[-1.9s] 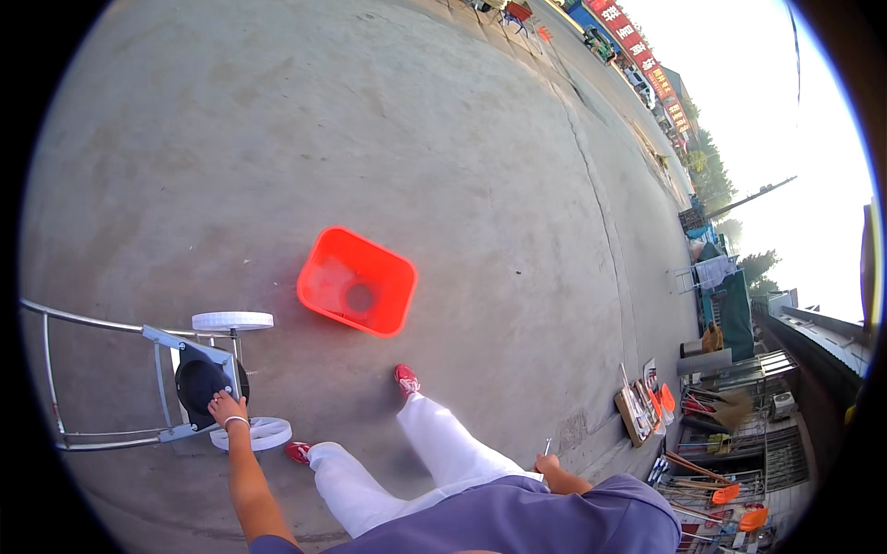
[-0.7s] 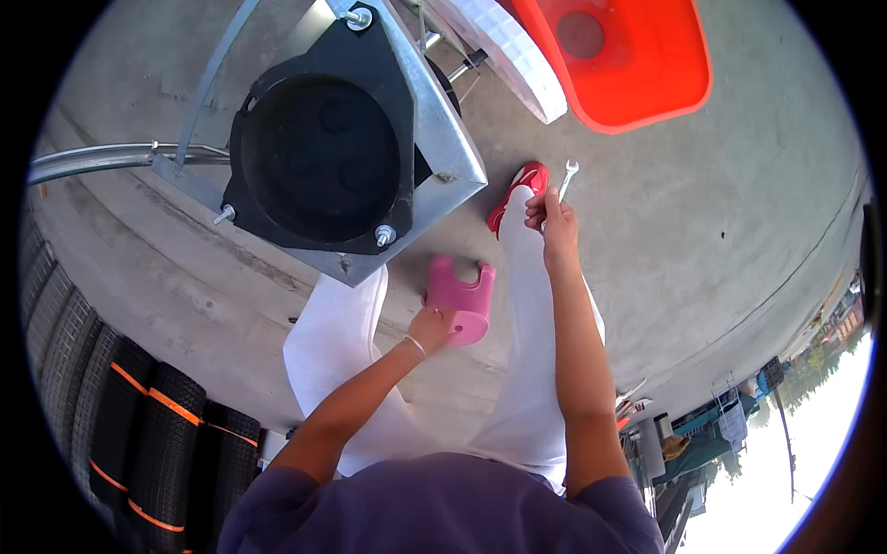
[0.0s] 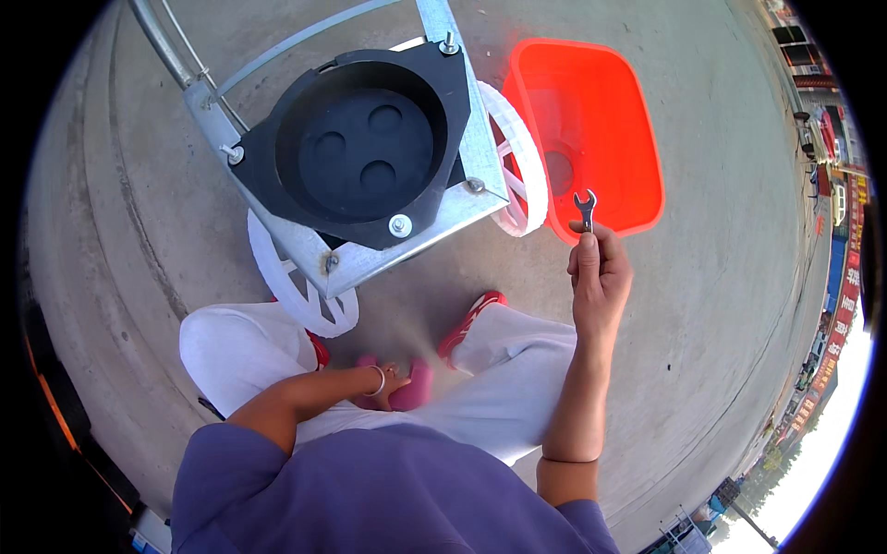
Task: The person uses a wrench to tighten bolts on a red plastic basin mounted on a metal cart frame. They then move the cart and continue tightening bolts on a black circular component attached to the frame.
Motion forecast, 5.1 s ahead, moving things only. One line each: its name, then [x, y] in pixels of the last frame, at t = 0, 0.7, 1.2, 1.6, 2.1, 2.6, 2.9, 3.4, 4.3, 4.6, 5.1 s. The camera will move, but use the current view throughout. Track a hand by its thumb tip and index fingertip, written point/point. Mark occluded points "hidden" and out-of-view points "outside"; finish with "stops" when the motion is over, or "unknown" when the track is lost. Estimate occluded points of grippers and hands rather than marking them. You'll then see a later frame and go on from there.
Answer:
silver combination wrench: [588, 222] [429, 309] [501, 216] [487, 232] [457, 246] [509, 185] [521, 154] [508, 174] [502, 188] [497, 187] [494, 189]
small steel hex nut: [399, 224] [399, 224] [399, 224] [399, 224] [407, 219] [407, 216] [416, 210] [415, 210] [410, 217] stops
left hand: [391, 412]/[412, 377] [312, 421]/[316, 382] [316, 314]/[315, 276] [284, 284]/[285, 249] [302, 296]/[290, 271] [380, 251]/[378, 208] [403, 234]/[406, 193] [401, 229]/[387, 215] [379, 221]/[386, 164] [351, 217]/[375, 166] [344, 222]/[382, 168]
right hand: [589, 231]/[575, 224] [441, 324]/[419, 302] [536, 250]/[509, 222] [537, 242]/[505, 235] [486, 264]/[460, 246] [551, 176]/[544, 182] [577, 155]/[554, 156] [567, 174]/[542, 176] [564, 187]/[544, 191] [559, 186]/[539, 190] [556, 186]/[537, 190]

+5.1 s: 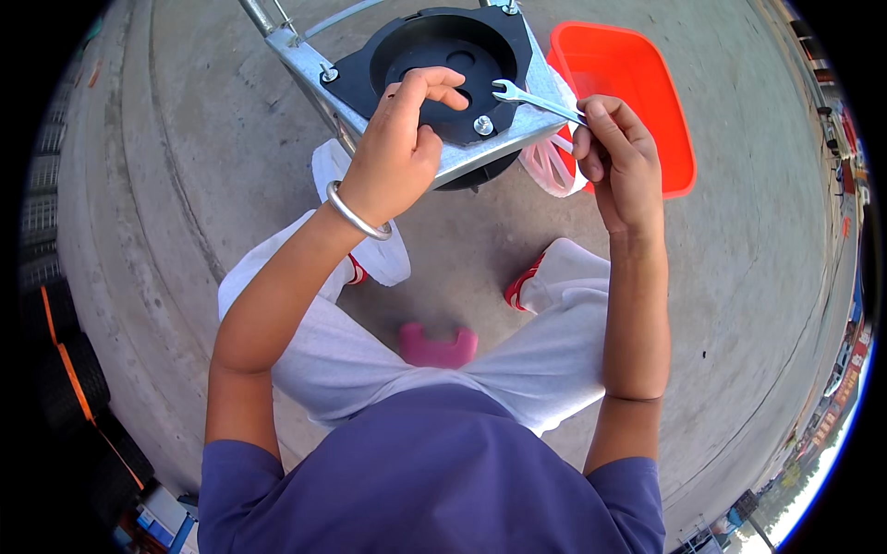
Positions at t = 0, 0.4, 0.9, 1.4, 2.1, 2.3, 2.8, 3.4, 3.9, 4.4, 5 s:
silver combination wrench: [549, 107] [549, 107] [549, 106] [562, 91] [584, 104] [584, 105] [576, 128] [565, 155] [550, 157] [545, 163] [527, 180]
left hand: [422, 133]/[461, 83] [438, 127]/[468, 92] [441, 124]/[473, 94] [490, 129]/[487, 119] [483, 126]/[493, 125] [484, 117]/[475, 115] [495, 127]/[488, 114] [460, 57]/[465, 74] [468, 137]/[469, 117] [470, 134]/[468, 120] [468, 132]/[483, 114]
right hand: [597, 101]/[583, 108] [597, 102]/[582, 110] [599, 103]/[584, 108] [604, 91]/[592, 96] [616, 103]/[603, 107] [613, 104]/[600, 107] unknown

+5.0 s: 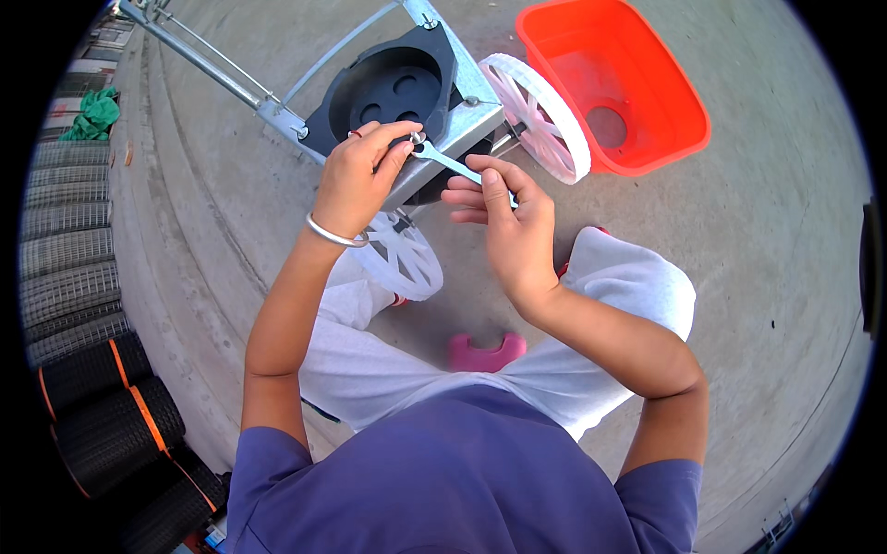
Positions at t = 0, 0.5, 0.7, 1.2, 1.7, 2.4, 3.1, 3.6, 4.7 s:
silver combination wrench: [466, 172] [468, 165] [475, 160] [488, 104] [337, 175] [306, 174] [304, 163] hidden [344, 120]
small steel hex nut: [302, 132] [302, 132] [302, 132] [302, 132] [302, 132] [299, 139] [312, 129] [311, 131] [322, 123]
left hand: [407, 145]/[417, 125] [405, 149]/[426, 131] [413, 146]/[422, 131] [352, 84]/[348, 89] [288, 130]/[301, 123] [318, 130]/[327, 130] [314, 139]/[320, 121] [303, 139]/[307, 137] [320, 136]/[320, 120]
right hand: [491, 168]/[469, 164] [492, 158]/[470, 160] [507, 152]/[485, 154] [528, 116]/[507, 107] [356, 194]/[347, 201] [301, 189]/[306, 193] [288, 173]/[280, 182] [274, 168]/[269, 173] [357, 108]/[356, 111]

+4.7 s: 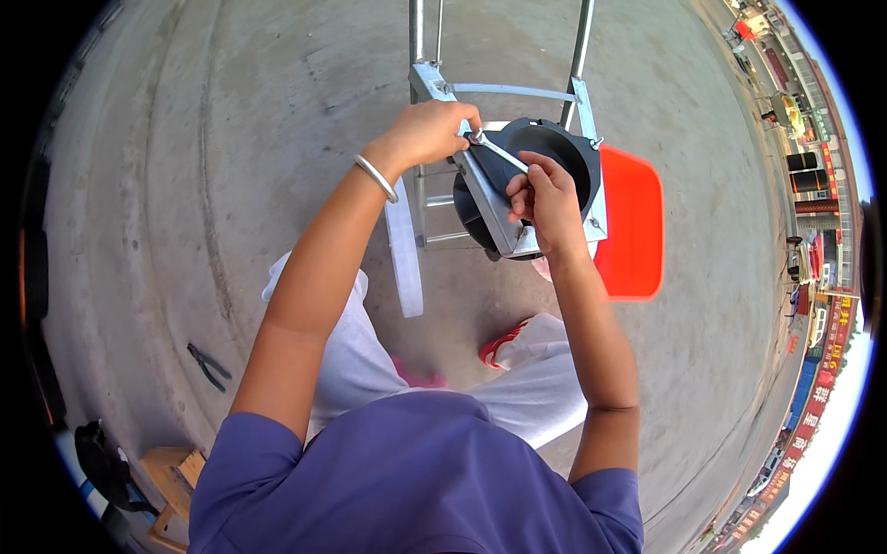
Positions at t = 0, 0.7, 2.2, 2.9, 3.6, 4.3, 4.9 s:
silver combination wrench: [507, 158] [503, 53] [580, 197] [580, 195] [579, 195] [576, 195] [572, 195]
left hand: [463, 143]/[473, 131] [462, 142]/[468, 130] [451, 127]/[466, 125] [452, 123]/[466, 123] [462, 132]/[471, 131] [485, 135]/[473, 127] [493, 131]/[469, 121]
right hand: [534, 165]/[517, 159] [525, 25]/[527, 23] [613, 176]/[609, 174] [613, 175]/[608, 172] [612, 174]/[608, 173] [608, 174]/[604, 172] [604, 173]/[601, 171]

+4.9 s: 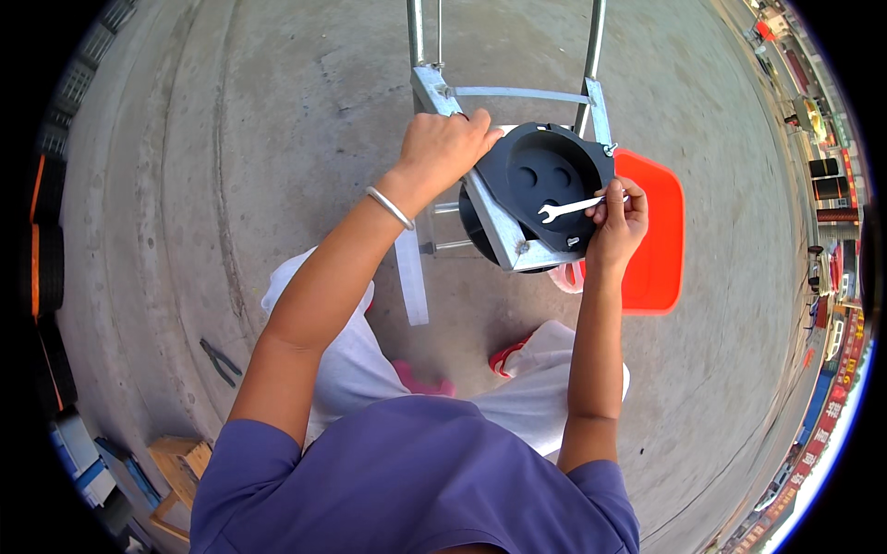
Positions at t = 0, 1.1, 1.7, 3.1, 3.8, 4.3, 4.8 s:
silver combination wrench: [581, 205] [579, 207] [578, 207] [576, 205] [576, 205] [576, 204] [638, 175]
left hand: [497, 137]/[472, 126] [499, 146]/[472, 136] [501, 142]/[475, 132] [489, 125]/[457, 133] [470, 147]/[470, 134] [479, 138]/[471, 132] [445, 62]/[444, 90]
right hand: [615, 182]/[613, 179] [612, 184]/[610, 181] [611, 183]/[609, 181] [609, 182]/[607, 180] [608, 180]/[606, 178] [609, 182]/[608, 179] [665, 199]/[658, 198]

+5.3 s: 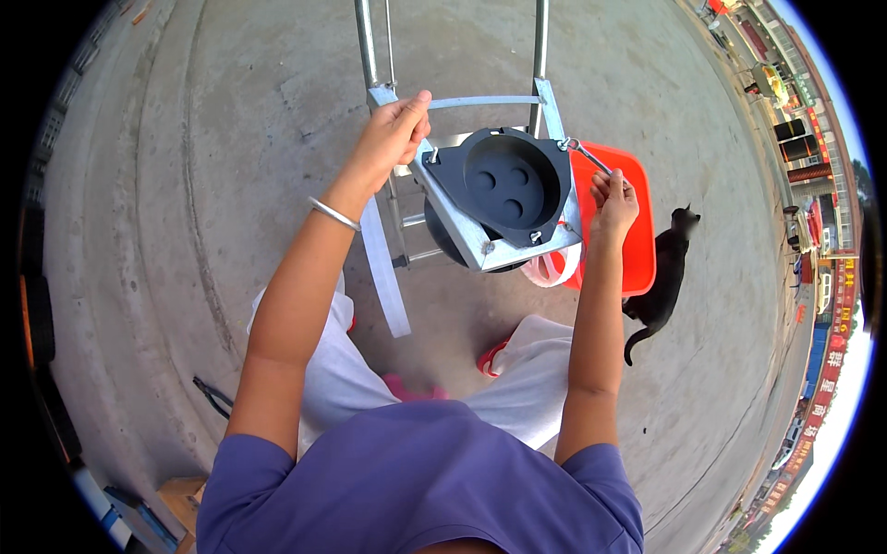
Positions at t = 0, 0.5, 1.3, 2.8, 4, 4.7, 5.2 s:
silver combination wrench: [596, 162] [591, 143] [583, 115] [590, 121] [574, 131] stops
right hand: [623, 171]/[613, 172] [563, 137]/[575, 141] [560, 122]/[577, 136] [564, 115]/[579, 138] [565, 142]/[574, 137] [567, 141]/[572, 134] [572, 139]/[570, 138]

